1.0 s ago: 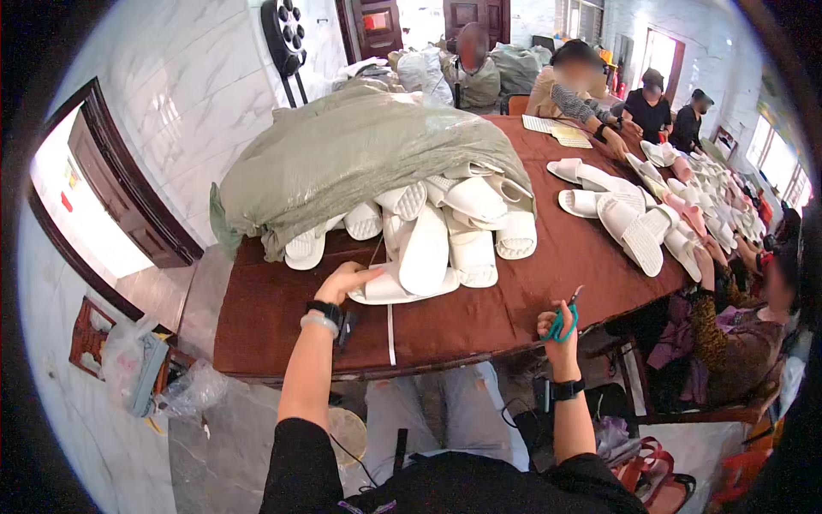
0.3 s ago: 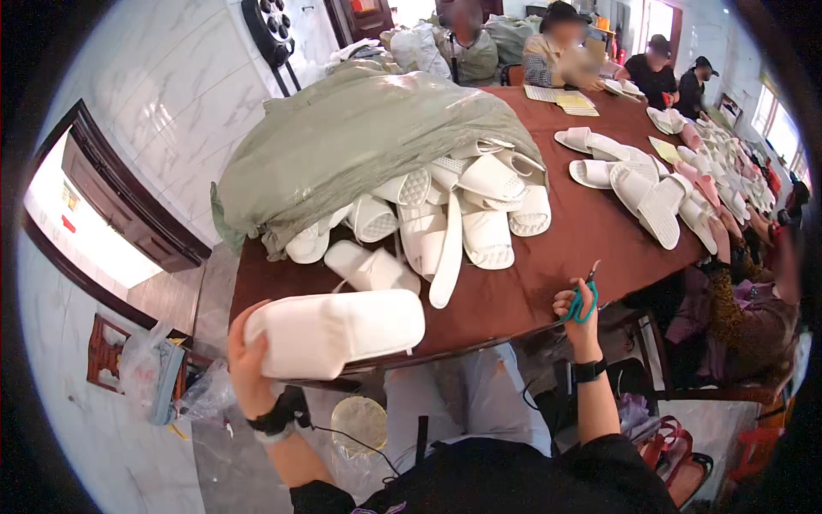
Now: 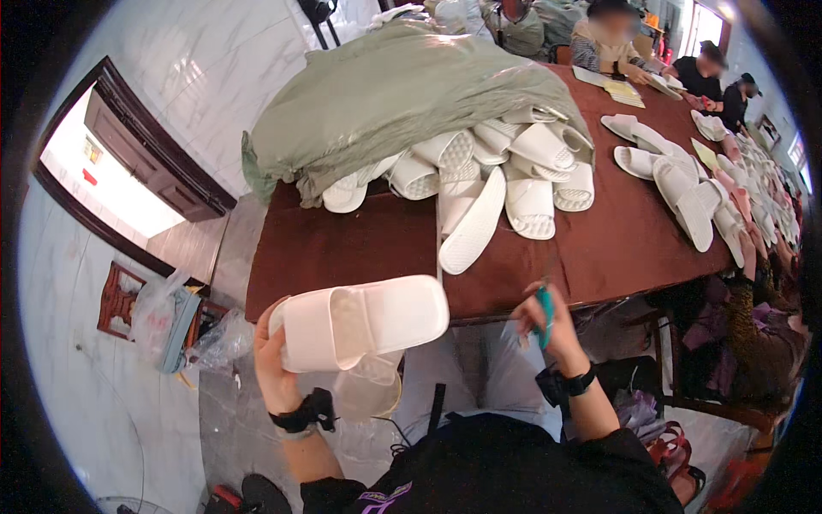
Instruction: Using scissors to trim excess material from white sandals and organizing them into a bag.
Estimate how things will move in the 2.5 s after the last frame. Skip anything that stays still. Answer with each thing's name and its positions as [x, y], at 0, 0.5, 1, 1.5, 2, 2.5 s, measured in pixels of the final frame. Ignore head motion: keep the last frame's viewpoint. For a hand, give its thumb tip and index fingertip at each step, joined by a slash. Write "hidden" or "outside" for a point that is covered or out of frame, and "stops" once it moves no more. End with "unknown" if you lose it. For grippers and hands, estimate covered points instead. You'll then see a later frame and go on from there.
white slide sandal: [360, 321] [412, 397] [430, 383] [426, 339] [494, 345] [485, 373]
white slide sandal: [367, 388] [400, 312] hidden hidden hidden hidden
teal-handled scissors: [545, 310] [441, 331] hidden hidden hidden hidden
left hand: [292, 347]/[296, 310] [306, 360]/[306, 321] [330, 351]/[330, 309] [311, 316]/[315, 276] [357, 288]/[375, 236] [383, 325]/[397, 282]
right hand: [529, 301]/[528, 293] [415, 346]/[425, 314] unknown

